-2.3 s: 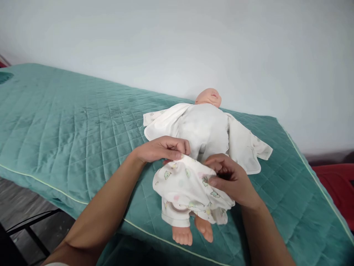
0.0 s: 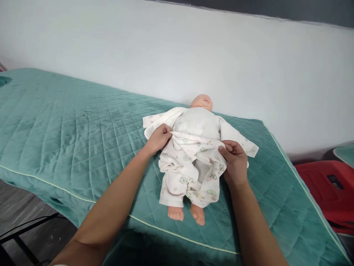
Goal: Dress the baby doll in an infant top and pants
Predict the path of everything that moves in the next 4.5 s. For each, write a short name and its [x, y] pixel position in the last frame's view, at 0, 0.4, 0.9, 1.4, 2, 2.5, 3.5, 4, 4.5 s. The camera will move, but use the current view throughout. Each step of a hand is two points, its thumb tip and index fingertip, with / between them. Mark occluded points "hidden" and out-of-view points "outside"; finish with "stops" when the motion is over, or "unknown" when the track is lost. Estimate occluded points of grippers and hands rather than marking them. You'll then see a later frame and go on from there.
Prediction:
left hand: [173, 136]/[170, 134] [175, 140]/[176, 139] [175, 142]/[177, 141] [178, 142]/[184, 137] [184, 140]/[191, 133] [182, 139]/[188, 133] [179, 140]/[190, 135] [179, 140]/[186, 136] [177, 139]/[184, 136]
right hand: [218, 146]/[222, 143] [215, 145]/[219, 144] [210, 151]/[214, 148] unknown

